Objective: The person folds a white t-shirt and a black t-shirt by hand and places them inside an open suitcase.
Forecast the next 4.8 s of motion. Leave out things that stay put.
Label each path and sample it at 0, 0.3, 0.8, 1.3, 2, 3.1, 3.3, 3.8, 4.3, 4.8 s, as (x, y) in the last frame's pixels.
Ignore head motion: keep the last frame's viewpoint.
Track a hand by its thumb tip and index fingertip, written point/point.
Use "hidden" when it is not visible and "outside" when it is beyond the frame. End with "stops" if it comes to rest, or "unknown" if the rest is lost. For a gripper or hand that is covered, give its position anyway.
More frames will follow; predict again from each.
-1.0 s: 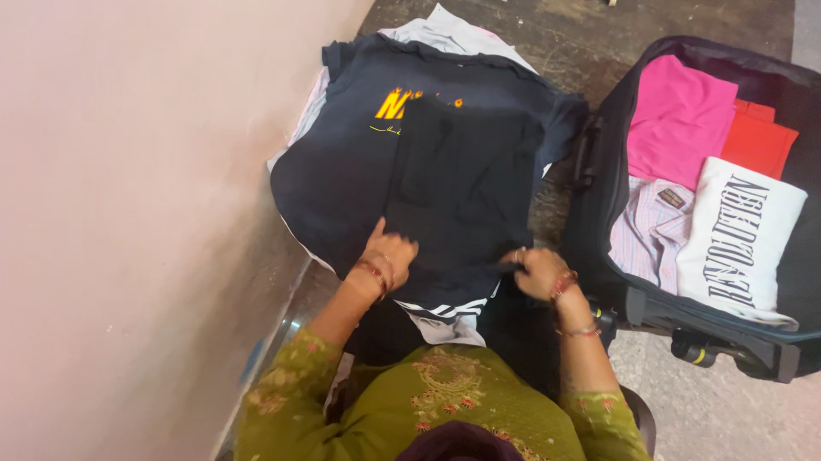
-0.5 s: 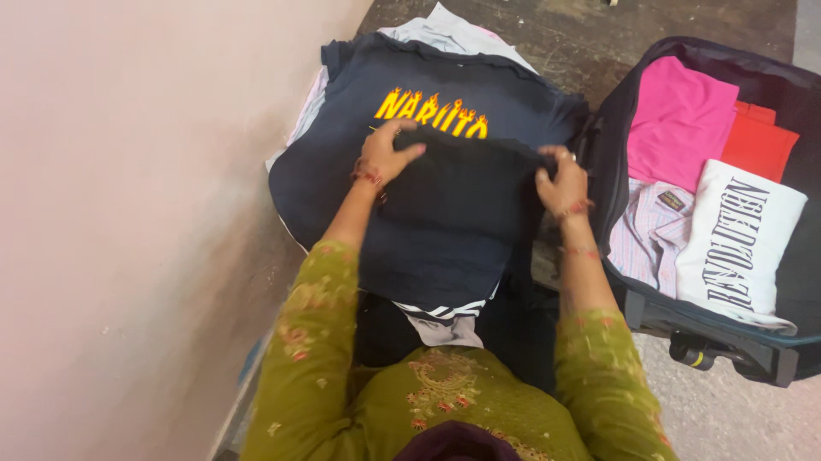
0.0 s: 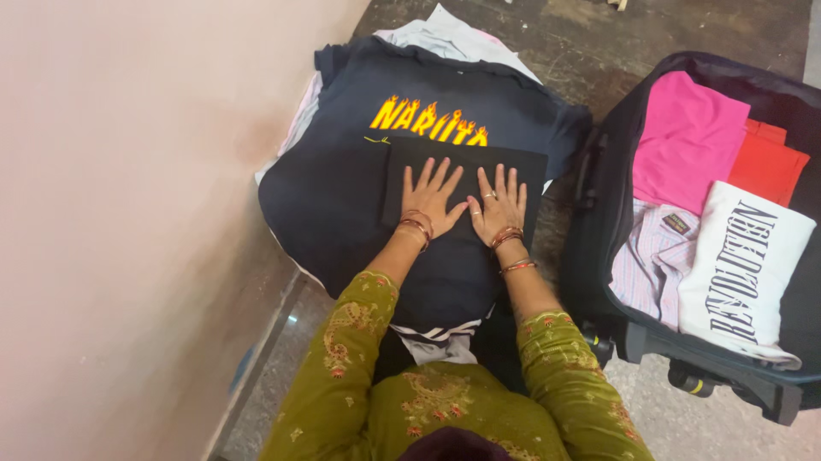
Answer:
plain black folded t-shirt: (463, 188) (463, 188) (463, 188) (463, 188) (463, 188) (466, 191) (463, 193) (464, 198) (482, 217) (593, 209)
left hand: (465, 203)/(457, 163) (454, 186)/(429, 144) (449, 185)/(427, 149) (443, 181)/(425, 152) (412, 174)/(385, 176) (437, 200)/(445, 197) (421, 195)/(453, 190) (448, 203)/(473, 207) (459, 226)/(493, 221) (520, 171)/(540, 164)
right hand: (469, 199)/(481, 168) (465, 199)/(493, 164) (467, 198)/(495, 164) (466, 199)/(495, 166) (467, 208)/(493, 173) (487, 244)/(504, 208) (496, 238)/(502, 212) (484, 249)/(499, 222) (541, 224)/(521, 220) (630, 255)/(647, 223)

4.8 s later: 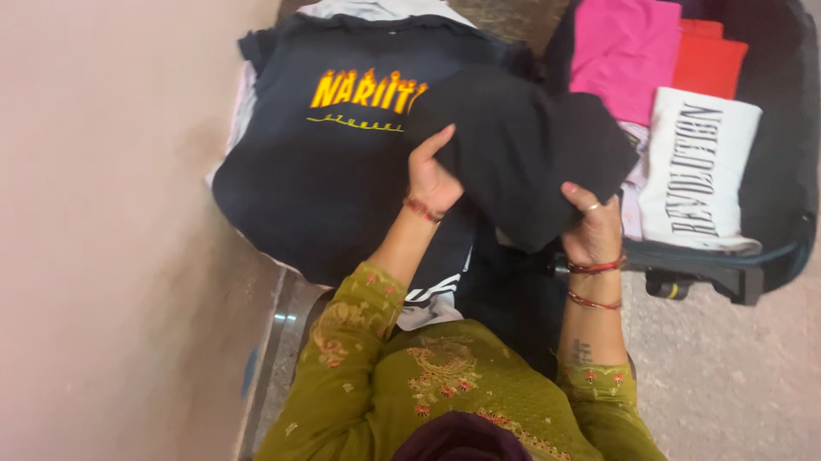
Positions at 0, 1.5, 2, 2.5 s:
plain black folded t-shirt: (523, 151) (623, 158) (613, 159) (605, 168)
left hand: (450, 130)/(469, 119) (577, 236)/(582, 196) (563, 219)/(570, 204) (568, 223)/(569, 209)
right hand: (567, 188)/(581, 154) (613, 243)/(649, 190) (603, 246)/(639, 182) (585, 165)/(644, 115)

